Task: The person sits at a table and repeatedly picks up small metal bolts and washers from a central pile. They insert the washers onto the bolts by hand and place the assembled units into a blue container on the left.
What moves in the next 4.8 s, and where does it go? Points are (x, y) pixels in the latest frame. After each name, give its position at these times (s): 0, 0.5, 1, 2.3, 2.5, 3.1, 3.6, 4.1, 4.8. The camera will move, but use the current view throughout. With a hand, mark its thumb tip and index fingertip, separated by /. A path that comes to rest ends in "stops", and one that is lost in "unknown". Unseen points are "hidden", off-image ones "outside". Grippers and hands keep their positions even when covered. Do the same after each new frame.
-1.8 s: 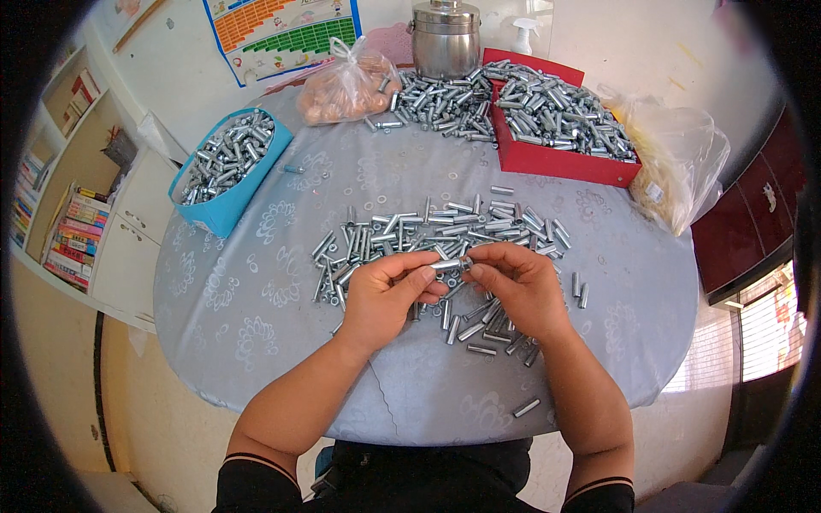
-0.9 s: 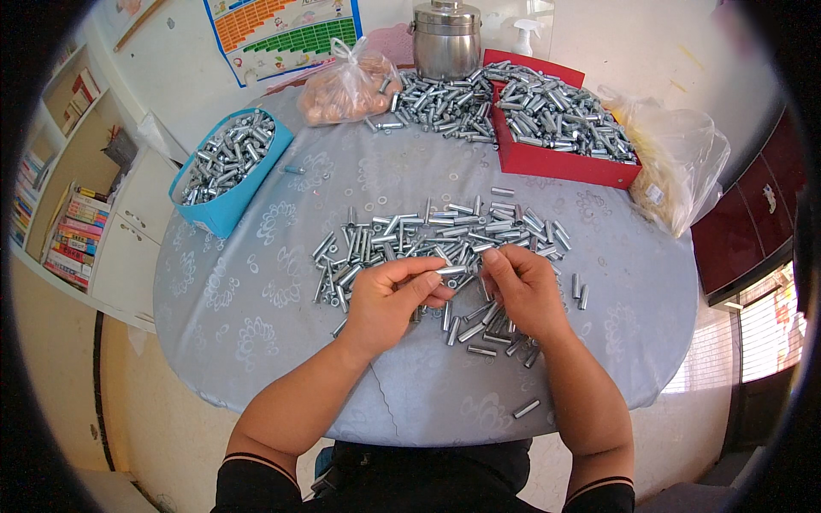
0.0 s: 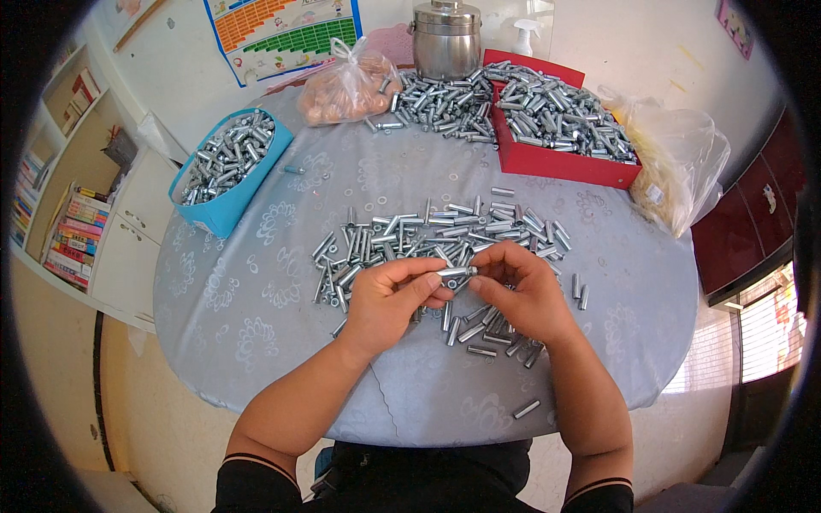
silver sleeve anchor bolt: (454, 272) (453, 271) (454, 274) (457, 275) (457, 278) (477, 323) hidden hidden hidden
left hand: (433, 277)/(443, 263) (433, 277)/(443, 263) (433, 277)/(444, 264) (433, 277)/(442, 267) (433, 277)/(441, 267) (408, 259)/(416, 244) (410, 257)/(418, 245) (408, 256)/(415, 243) (425, 270)/(428, 260)
right hand: (476, 274)/(477, 270) (481, 270)/(482, 278) (470, 285)/(472, 275) (478, 284)/(481, 285) (477, 279)/(479, 279) (481, 323)/(481, 319) (563, 207)/(551, 182) (546, 218)/(531, 211) (527, 234)/(521, 235)

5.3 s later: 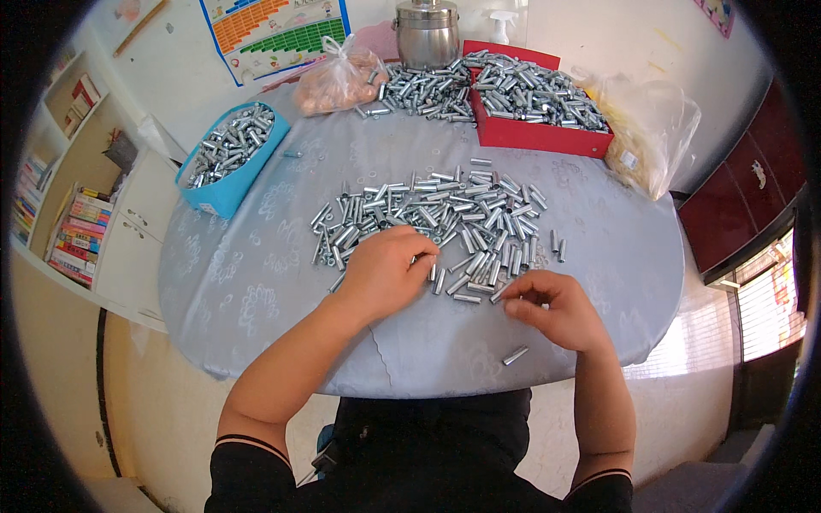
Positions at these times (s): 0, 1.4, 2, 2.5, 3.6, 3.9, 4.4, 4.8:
silver metal sleeve: (514, 357) hidden hidden (447, 224) (431, 221) (431, 221) (435, 222) (442, 227)
silver threaded bolt: hidden hidden (400, 207) (424, 225) (422, 227) (423, 226) (430, 226) (436, 232)
left hand: (430, 260)/(431, 252) (440, 259)/(436, 249) (407, 214)/(401, 199) (413, 226)/(417, 216) (419, 231)/(424, 218) (418, 231)/(422, 220) (420, 230)/(425, 220) (427, 239)/(434, 225)
right hand: (510, 313)/(510, 301) (483, 197)/(485, 188) (468, 227)/(462, 208) (459, 236)/(450, 217) (473, 253)/(469, 247) (472, 242)/(472, 239) (462, 230)/(462, 224) (460, 235)/(458, 222)

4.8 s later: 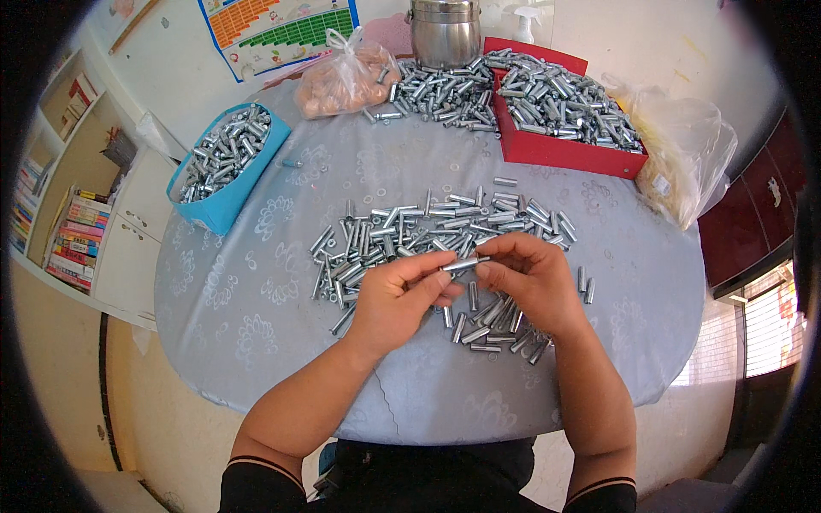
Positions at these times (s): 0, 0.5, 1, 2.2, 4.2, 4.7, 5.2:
right hand: (482, 272)/(480, 255) (500, 312)/(498, 302) (503, 354)/(497, 357) (493, 262)/(489, 258) (478, 271)/(480, 265) (483, 259)/(482, 260) (482, 271)/(482, 272)

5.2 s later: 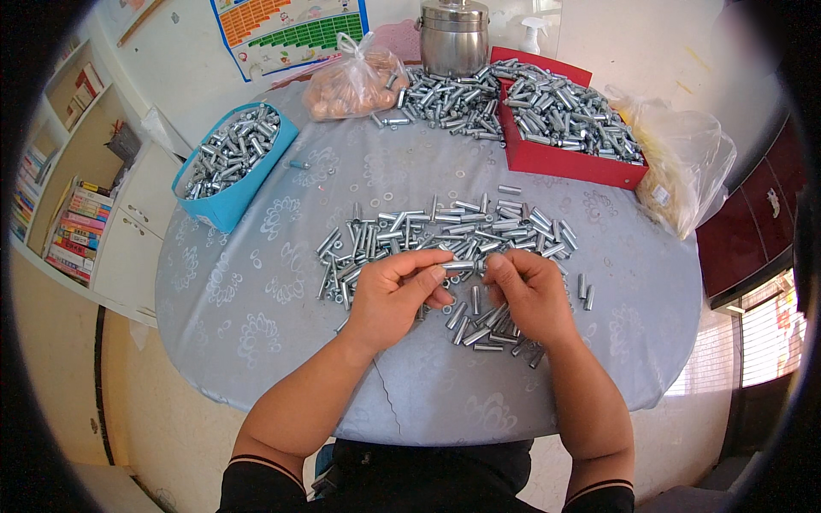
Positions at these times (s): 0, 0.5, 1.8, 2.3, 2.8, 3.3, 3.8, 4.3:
silver metal sleeve: (459, 265) (461, 267) (466, 269) (476, 316) hidden hidden hidden hidden
silver threaded bolt: (453, 265) (454, 267) (460, 269) (476, 316) hidden hidden hidden hidden
left hand: (438, 270)/(449, 255) (438, 270)/(449, 257) (444, 276)/(451, 262) (404, 249)/(411, 237) (406, 240)/(416, 230) (401, 242)/(407, 231) (409, 260)/(421, 240) (440, 273)/(449, 261)
right hand: (486, 274)/(486, 276) (479, 279)/(481, 263) (487, 264)/(480, 264) (486, 302)/(480, 298) (547, 213)/(528, 206) (545, 221)/(529, 226) (542, 222)/(527, 229) (533, 226)/(522, 233)

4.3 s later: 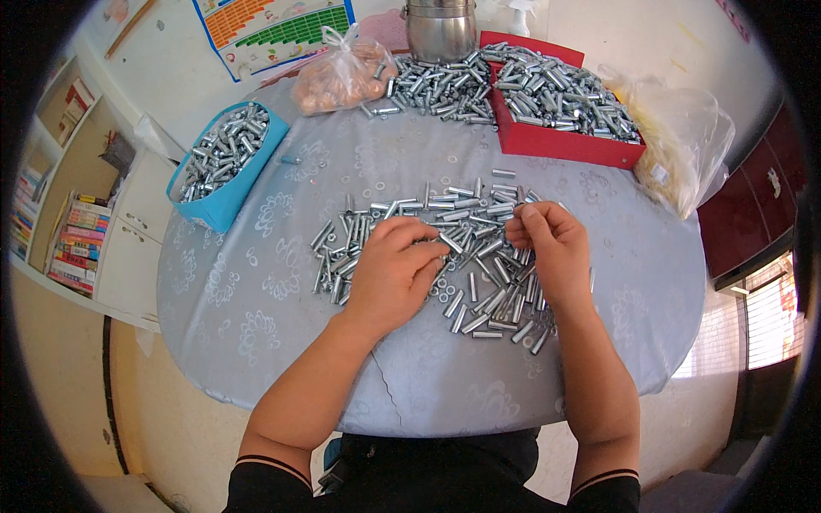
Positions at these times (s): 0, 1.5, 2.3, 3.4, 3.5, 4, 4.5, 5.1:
silver metal sleeve: hidden (477, 231) (478, 231) (460, 243) (458, 243) (485, 222) (460, 242) (454, 250)
left hand: (434, 260)/(442, 248) (427, 259)/(436, 243) (420, 248)/(426, 238) (437, 262)/(437, 255) (434, 261)/(435, 253) (434, 264)/(436, 258) (438, 267)/(441, 263) (440, 264)/(444, 259)
right hand: (527, 208)/(516, 215) (490, 231)/(488, 218) (491, 231)/(489, 219) (476, 247)/(475, 231) (474, 249)/(474, 232) (504, 223)/(500, 212) (480, 246)/(476, 231) (474, 256)/(471, 243)

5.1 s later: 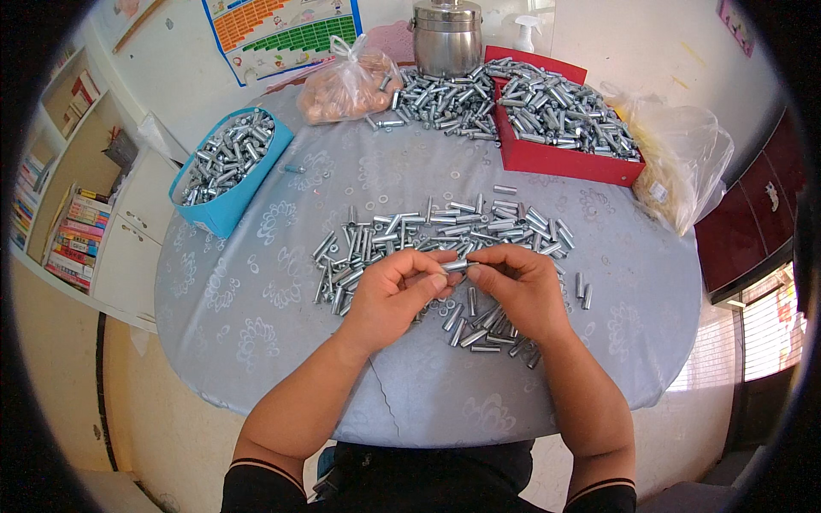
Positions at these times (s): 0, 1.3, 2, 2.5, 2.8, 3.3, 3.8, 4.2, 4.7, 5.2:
small metal washer: hidden hidden hidden hidden (479, 264) (474, 264) (466, 259) (457, 253) (458, 256) (466, 265)
left hand: (442, 279)/(446, 275) (432, 268)/(435, 253) (429, 268)/(435, 252) (430, 270)/(437, 253) (435, 275)/(443, 259) unknown
right hand: (475, 272)/(472, 259) (488, 294)/(479, 284) (503, 285)/(495, 279) (498, 283)/(498, 277) (485, 265)/(486, 263) (482, 266)/(476, 260) (479, 271)/(476, 261) (468, 299)/(465, 295) (483, 265)/(480, 264) (481, 260)/(477, 261)

